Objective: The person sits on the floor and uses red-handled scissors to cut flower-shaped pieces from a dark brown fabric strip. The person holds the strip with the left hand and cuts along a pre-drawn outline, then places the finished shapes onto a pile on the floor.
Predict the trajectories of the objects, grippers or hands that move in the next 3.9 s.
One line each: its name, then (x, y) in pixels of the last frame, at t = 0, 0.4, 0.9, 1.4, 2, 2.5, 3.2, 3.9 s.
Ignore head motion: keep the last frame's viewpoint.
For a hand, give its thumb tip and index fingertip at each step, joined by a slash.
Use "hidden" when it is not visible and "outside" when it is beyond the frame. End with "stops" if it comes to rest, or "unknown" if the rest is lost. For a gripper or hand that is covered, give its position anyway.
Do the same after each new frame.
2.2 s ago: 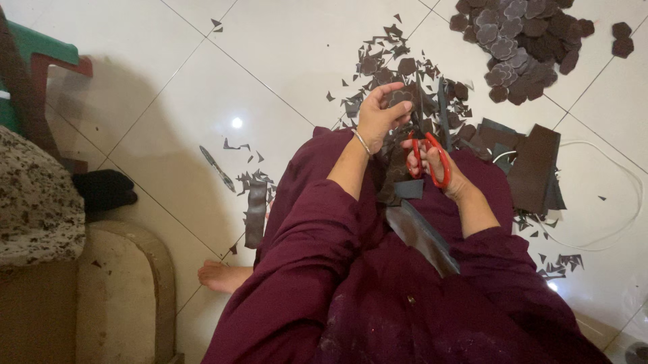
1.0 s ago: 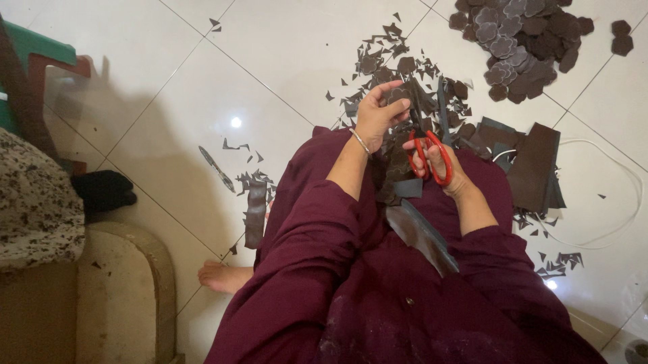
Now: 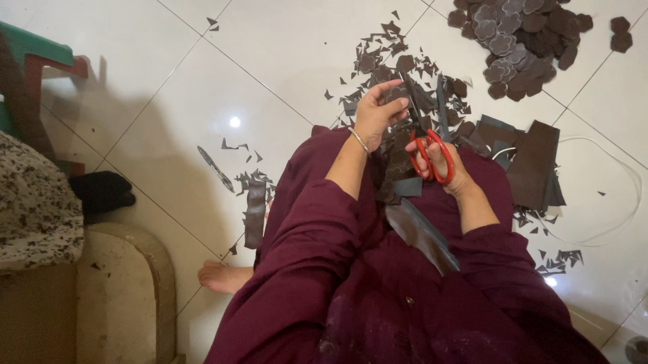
small brown fabric flower piece: (395, 96) (393, 97) (391, 96) (396, 97) (406, 103) stops
left hand: (405, 100)/(402, 82) (405, 100)/(400, 82) (402, 99)/(393, 83) (403, 98)/(401, 90) (414, 106)/(412, 97) (413, 107)/(410, 96) (410, 101)/(405, 88) (412, 103)/(406, 91)
right hand: (439, 145)/(410, 151) (439, 143)/(411, 153) (439, 142)/(414, 153) (435, 145)/(409, 136) (439, 150)/(406, 138) (438, 149)/(405, 140) (443, 149)/(407, 145) (444, 147)/(408, 147)

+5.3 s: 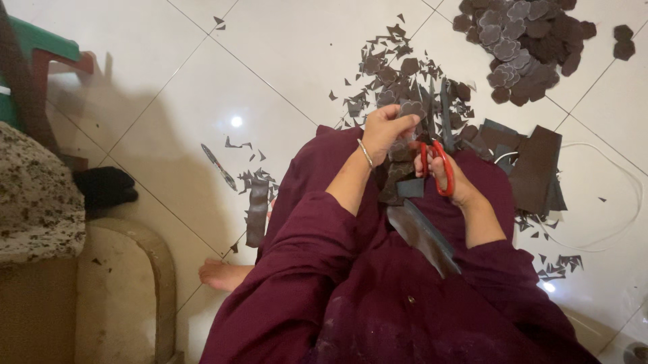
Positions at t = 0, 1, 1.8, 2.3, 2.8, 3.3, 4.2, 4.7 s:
left hand: (415, 118)/(413, 117) (414, 110)/(411, 116) (409, 108)/(403, 107) (415, 113)/(410, 115) (417, 117)/(413, 118) (420, 118)/(415, 121) (405, 109)/(397, 118) (402, 108)/(394, 116)
right hand: (437, 160)/(412, 145) (444, 159)/(410, 152) (446, 152)/(415, 153) (447, 155)/(409, 144) (448, 157)/(409, 150) (447, 159)/(412, 150) (448, 158)/(412, 158) (444, 155)/(415, 160)

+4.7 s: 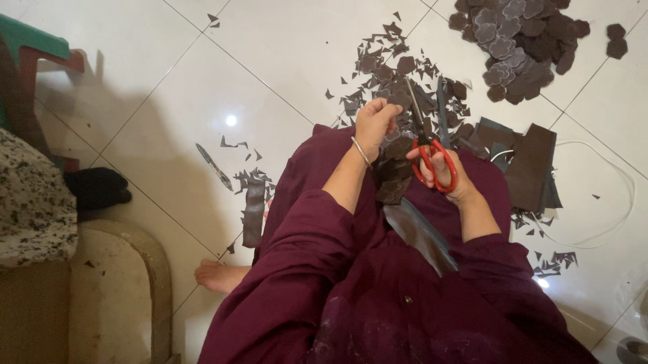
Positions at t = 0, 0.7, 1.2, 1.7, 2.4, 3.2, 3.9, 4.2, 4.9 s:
red-handled scissors: (425, 139) (490, 114) (509, 121) (532, 130) (466, 139) (474, 134) (506, 141) (550, 132) (497, 139)
small brown fabric flower piece: (401, 102) (408, 138) hidden hidden hidden hidden hidden hidden hidden
brown fabric strip with flower outlines: hidden hidden hidden hidden hidden (428, 142) (458, 147) (465, 143) (416, 135)
left hand: (399, 106)/(390, 115) (408, 140)/(405, 138) (388, 180)/(396, 154) (395, 166)/(409, 147) (403, 147)/(406, 139) (419, 156)/(426, 154) (439, 177)/(442, 174) (429, 145)/(429, 154) (429, 138)/(437, 141)
right hand: (440, 154)/(411, 158) (460, 114)/(468, 113) (637, 49)/(647, 61) (501, 146)/(508, 146) (443, 155)/(450, 154) (446, 151)/(455, 156) (467, 154)/(488, 151) (500, 151)/(520, 142) (469, 149)/(477, 152)

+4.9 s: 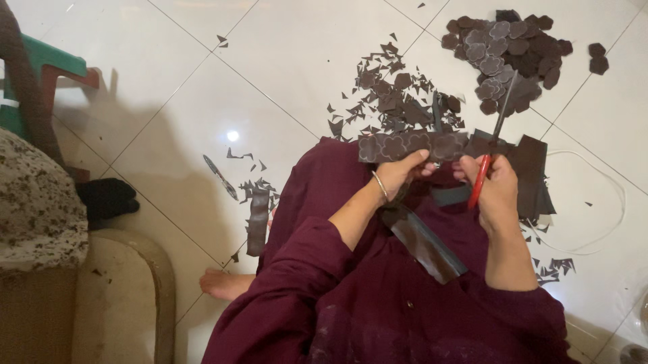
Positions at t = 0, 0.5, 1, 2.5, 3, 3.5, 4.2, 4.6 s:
red-handled scissors: (491, 150) (451, 179) (432, 191) (429, 186) (431, 187) (433, 188) (438, 184) (478, 168)
brown fabric strip with flower outlines: (413, 147) (395, 138) (394, 137) (406, 145) (404, 146) (390, 147) (395, 147) (414, 157)
left hand: (426, 149)/(434, 152) (411, 140)/(418, 141) (409, 139)/(414, 141) (421, 154)/(420, 132) (420, 154)/(419, 131) (422, 154)/(419, 130) (425, 159)/(421, 136) (441, 173)/(454, 161)
right hand: (465, 159)/(473, 162) (450, 188)/(431, 196) (425, 206)/(415, 201) (430, 200)/(414, 206) (432, 195)/(416, 211) (437, 195)/(416, 210) (445, 190)/(421, 209) (444, 180)/(445, 186)

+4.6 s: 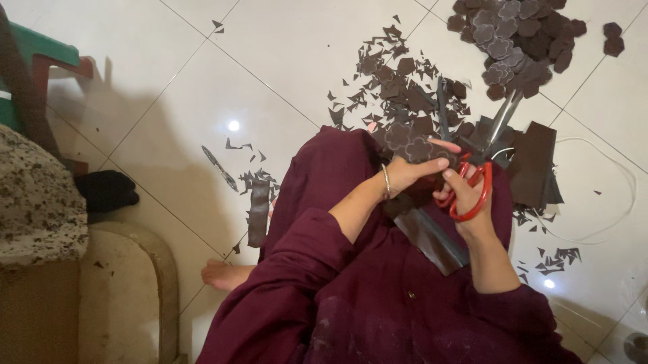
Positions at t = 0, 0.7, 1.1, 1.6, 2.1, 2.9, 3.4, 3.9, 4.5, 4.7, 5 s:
red-handled scissors: (484, 157) (467, 164) (438, 171) (437, 169) (436, 169) (436, 170) (436, 169) (439, 172) (474, 156) (490, 151) (480, 152)
brown fabric strip with flower outlines: (417, 146) (418, 124) (422, 125) (425, 127) (423, 127) (423, 128) (422, 128) (410, 129) (428, 144) (423, 143) (430, 151)
left hand: (445, 162)/(458, 150) (418, 131)/(418, 128) (421, 134)/(421, 129) (425, 137)/(424, 130) (427, 136)/(425, 126) (427, 138)/(425, 113) (426, 138)/(424, 113) (426, 138)/(424, 113) (439, 160)/(446, 131) (439, 157)/(445, 134) (436, 160)/(447, 151)
right hand: (448, 169)/(450, 175) (462, 175)/(445, 173) (432, 187)/(419, 178) (436, 183)/(418, 176) (440, 181)/(415, 177) (450, 186)/(414, 186) (448, 187)/(418, 191) (447, 187)/(422, 194) (446, 169)/(445, 173) (455, 165)/(454, 167) (451, 165)/(456, 166)

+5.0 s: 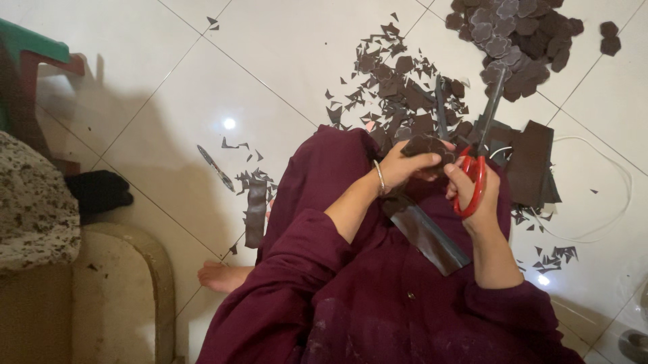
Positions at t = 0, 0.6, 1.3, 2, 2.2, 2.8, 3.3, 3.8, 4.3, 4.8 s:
red-handled scissors: (478, 151) (440, 174) (429, 171) (429, 171) (429, 172) (431, 173) (438, 175) (437, 171) stops
brown fabric strip with flower outlines: (428, 150) (414, 117) (430, 126) (431, 127) (431, 126) (431, 128) (412, 128) (420, 132) stops
left hand: (434, 159)/(445, 150) (410, 128)/(402, 115) (424, 139)/(420, 123) (423, 137)/(421, 122) (423, 138)/(420, 123) (422, 137)/(422, 125) (416, 135)/(416, 127) (425, 142)/(425, 133) stops
right hand: (449, 165)/(454, 165) (434, 188)/(422, 181) (425, 186)/(411, 177) (433, 190)/(411, 184) (433, 190)/(410, 185) (434, 192)/(414, 190) (432, 187)/(419, 192) (430, 186)/(418, 176) (434, 183)/(416, 178) (440, 187)/(416, 184)

